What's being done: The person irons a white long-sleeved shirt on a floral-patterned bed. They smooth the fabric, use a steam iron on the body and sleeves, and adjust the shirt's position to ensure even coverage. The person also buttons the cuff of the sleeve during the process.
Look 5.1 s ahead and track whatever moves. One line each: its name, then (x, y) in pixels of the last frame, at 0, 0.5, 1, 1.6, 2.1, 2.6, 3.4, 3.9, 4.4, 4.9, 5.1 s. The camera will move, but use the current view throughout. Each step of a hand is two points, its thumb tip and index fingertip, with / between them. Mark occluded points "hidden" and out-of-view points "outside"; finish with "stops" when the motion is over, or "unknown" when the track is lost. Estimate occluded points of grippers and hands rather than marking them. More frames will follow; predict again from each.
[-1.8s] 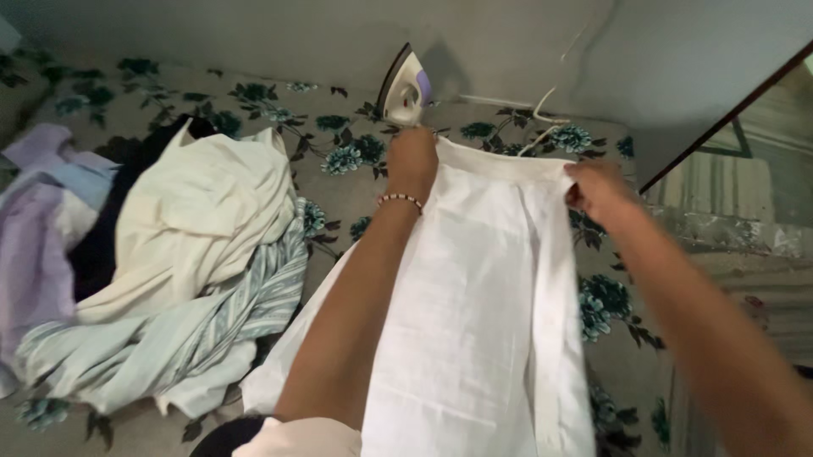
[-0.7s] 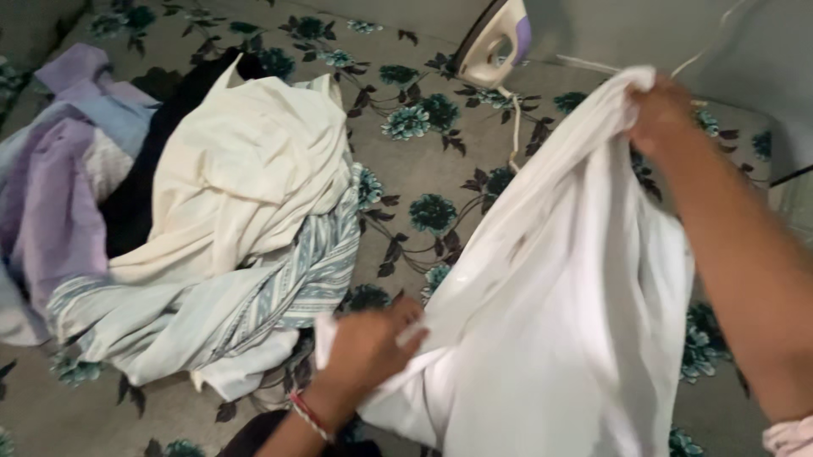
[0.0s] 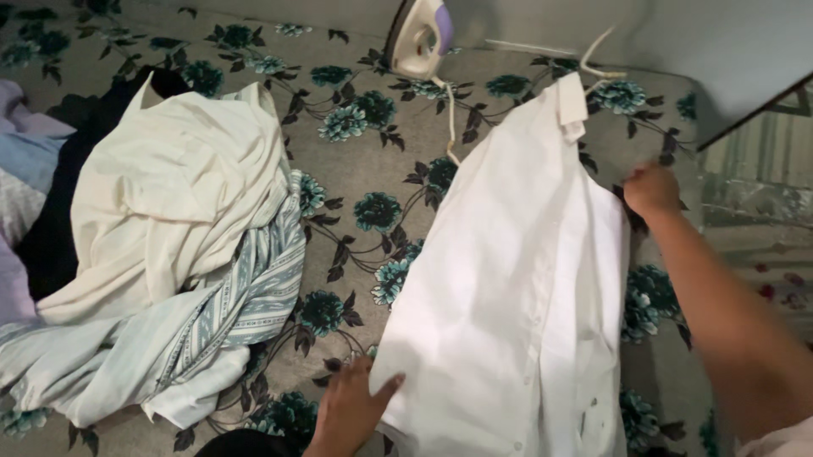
white long-sleeved shirt: (514, 279) (496, 300) (484, 296) (528, 319) (511, 310) (505, 306) (516, 308) (530, 299) (530, 304) (597, 294) (598, 294)
left hand: (400, 377)/(368, 361) (287, 368)/(269, 349) (548, 444)/(543, 439) outside (419, 451)/(414, 447) (379, 343)/(357, 333) (338, 289)/(336, 288) (456, 358)/(431, 350) (412, 357)/(384, 332) (491, 405)/(489, 368) (473, 354)/(479, 343)
right hand: (629, 169)/(633, 173) (660, 190)/(659, 193) (625, 195)/(617, 202) (742, 146)/(741, 144) (636, 141)/(637, 160) (558, 192)/(550, 166) (479, 172)/(463, 165) (588, 159)/(587, 142) (644, 203)/(636, 207) (732, 168)/(749, 172) (679, 198)/(716, 185)

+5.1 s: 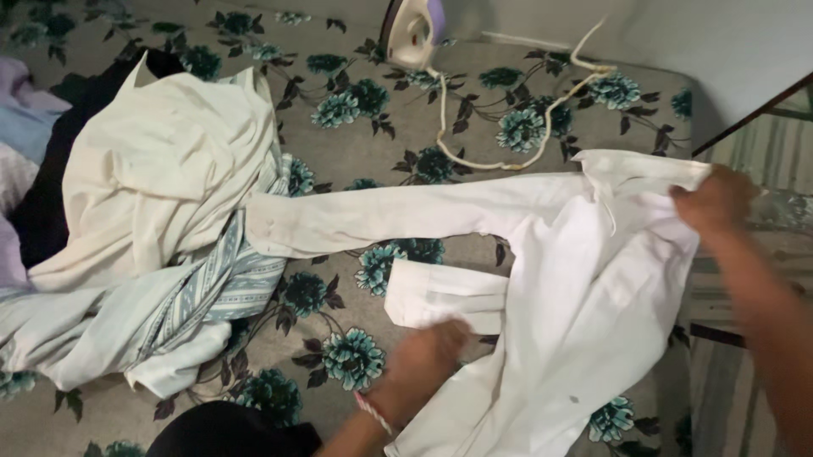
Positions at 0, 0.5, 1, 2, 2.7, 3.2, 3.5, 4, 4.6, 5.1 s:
white long-sleeved shirt: (584, 286) (577, 298) (582, 307) (572, 279) (581, 259) (599, 257) (594, 252) (600, 245) (551, 256) (537, 235)
pile of mixed clothes: (152, 209) (152, 209) (152, 209) (152, 209) (152, 209) (152, 209) (152, 209) (117, 193) (113, 200) (113, 200)
left hand: (455, 343)/(462, 332) (276, 215)/(251, 211) (268, 260)/(266, 281) (287, 226)/(263, 213) (269, 167)/(258, 173) (257, 197)/(240, 183) (270, 203)/(260, 209) (221, 193)/(221, 193) (220, 208)/(230, 207) (247, 219)/(263, 226)
right hand: (671, 191)/(709, 177) (480, 240)/(485, 216) (515, 236)/(516, 231) (536, 169)/(540, 166) (479, 242)/(474, 231) (479, 221)/(476, 217) (470, 239)/(464, 204) (477, 239)/(472, 203) (401, 214)/(397, 188) (358, 187)/(361, 174)

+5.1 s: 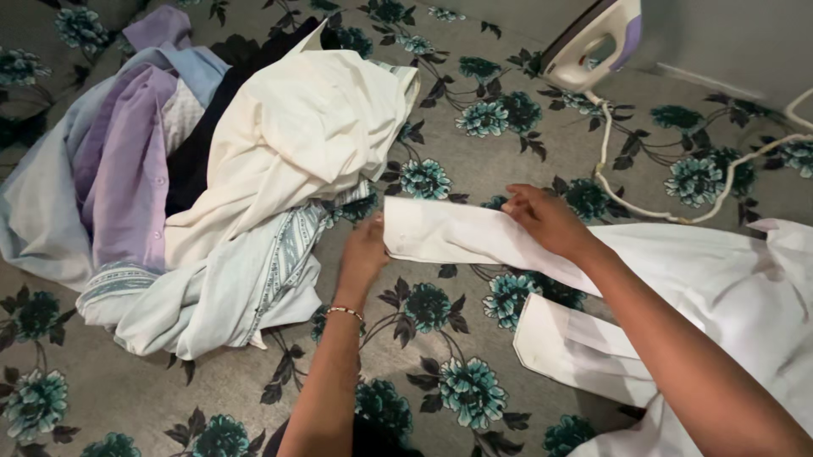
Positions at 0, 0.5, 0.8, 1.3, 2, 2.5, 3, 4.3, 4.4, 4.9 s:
white long-sleeved shirt: (724, 305) (731, 301) (746, 302) (615, 244) (739, 304) (761, 331) (757, 357) (748, 382) (729, 386) (723, 371)
white and purple iron: (593, 46) (593, 46) (593, 46) (584, 37) (609, 148) outside (628, 258) (658, 276) (604, 264) (619, 221)
left hand: (385, 213)/(392, 222) (376, 226)/(372, 223) (403, 235)/(390, 234) (412, 248)/(390, 206) (393, 227)/(385, 222) (389, 232)/(382, 228) (392, 230)/(390, 222) (415, 218)/(420, 223) (409, 207)/(410, 220) (382, 213)/(378, 211)
right hand: (507, 206)/(508, 192) (555, 221)/(555, 216) (564, 206)/(565, 200) (590, 66)/(621, 50) (621, 129)/(616, 128) (686, 227)/(722, 207) (619, 257)/(643, 235) (647, 252)/(674, 253) (590, 245)/(617, 236) (602, 192)/(641, 185)

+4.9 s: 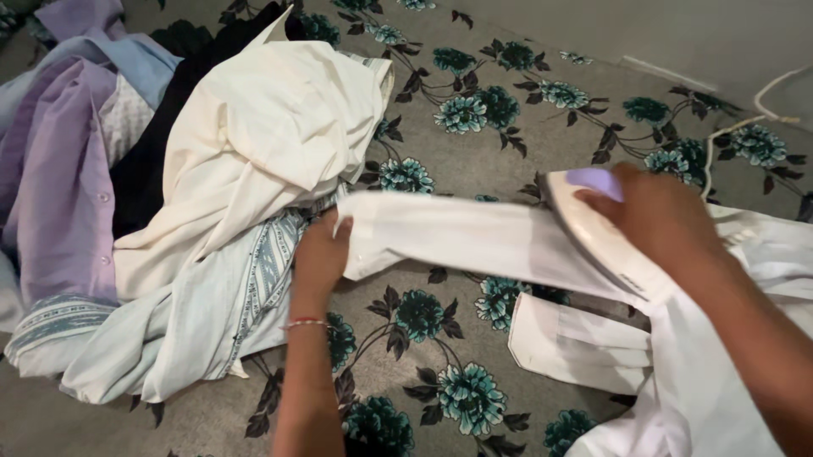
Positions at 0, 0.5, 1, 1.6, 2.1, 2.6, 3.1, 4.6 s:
white long-sleeved shirt: (692, 362) (723, 314) (733, 316) (736, 321) (677, 297) (703, 295) (709, 376) (653, 276)
white and purple iron: (603, 228) (481, 273) (553, 270) (549, 270) (415, 231) (534, 252) (657, 269) (421, 218)
left hand: (356, 220)/(350, 217) (340, 221)/(335, 235) (339, 227)/(335, 238) (339, 225)/(336, 236) (350, 252)/(333, 245) (342, 245)/(329, 241) (343, 248)/(333, 245) (330, 229)/(327, 244)
right hand: (580, 196)/(614, 187) (459, 257)/(487, 242) (531, 244)/(556, 230) (529, 250)/(555, 243) (387, 219)/(409, 202) (514, 236)/(541, 221) (643, 241)/(678, 240) (394, 200)/(416, 181)

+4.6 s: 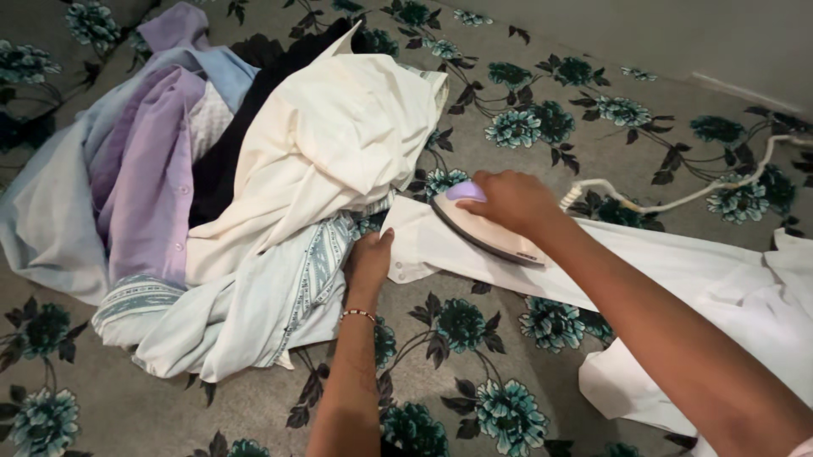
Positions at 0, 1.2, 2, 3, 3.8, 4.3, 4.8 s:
white long-sleeved shirt: (737, 305) (722, 308) (752, 312) (797, 444) (782, 385) (772, 298) (768, 361)
white and purple iron: (485, 226) (449, 243) (561, 264) (790, 338) (634, 232) (503, 217) (644, 249)
left hand: (391, 231)/(386, 245) (392, 271)/(374, 272) (395, 280)/(387, 285) (394, 277)/(385, 280) (395, 239)/(385, 250) (390, 238)/(384, 250) (387, 236)/(391, 244)
right hand: (460, 207)/(481, 189) (422, 232)/(439, 215) (539, 239)/(561, 227) (780, 301)/(805, 314) (612, 228)/(623, 204) (477, 216)/(491, 194) (621, 237)/(640, 217)

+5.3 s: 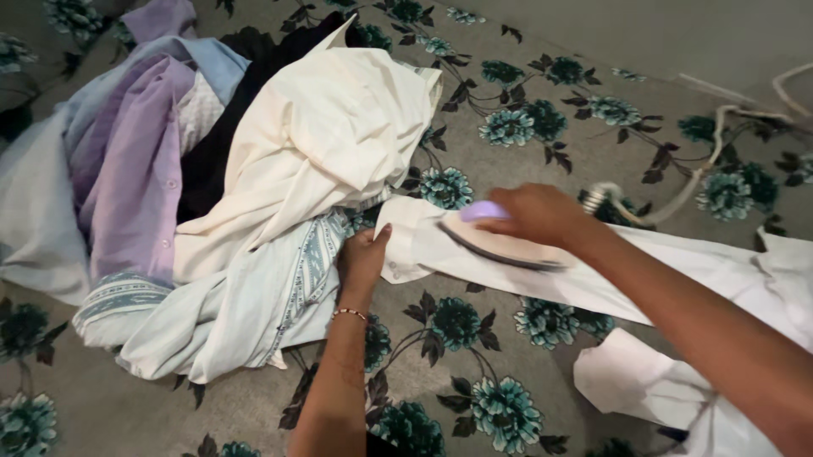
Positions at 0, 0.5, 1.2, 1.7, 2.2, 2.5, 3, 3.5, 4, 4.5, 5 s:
white long-sleeved shirt: (750, 292) (732, 290) outside (777, 330) (742, 323) (748, 321) (781, 332) outside outside outside outside
white and purple iron: (503, 237) (479, 235) (587, 294) (514, 278) (474, 255) (473, 271) (592, 289) (684, 326) (769, 297) (782, 286) (730, 149)
left hand: (390, 228)/(386, 239) (391, 232)/(385, 247) (400, 273)/(391, 260) (389, 260)/(384, 255) (403, 284)/(396, 255) (403, 288)/(392, 262) (424, 292)/(423, 255) (401, 265)/(416, 270) (424, 257)/(412, 252) (492, 262)/(475, 218) (483, 256)/(458, 214)
right hand: (479, 231)/(495, 210) (455, 222)/(473, 202) (566, 289)/(579, 268) (488, 272)/(503, 251) (450, 246)/(466, 226) (447, 272)/(465, 250) (572, 281)/(587, 254) (665, 317)/(682, 298) (757, 267)/(779, 265) (768, 252)/(801, 252) (762, 121)/(763, 140)

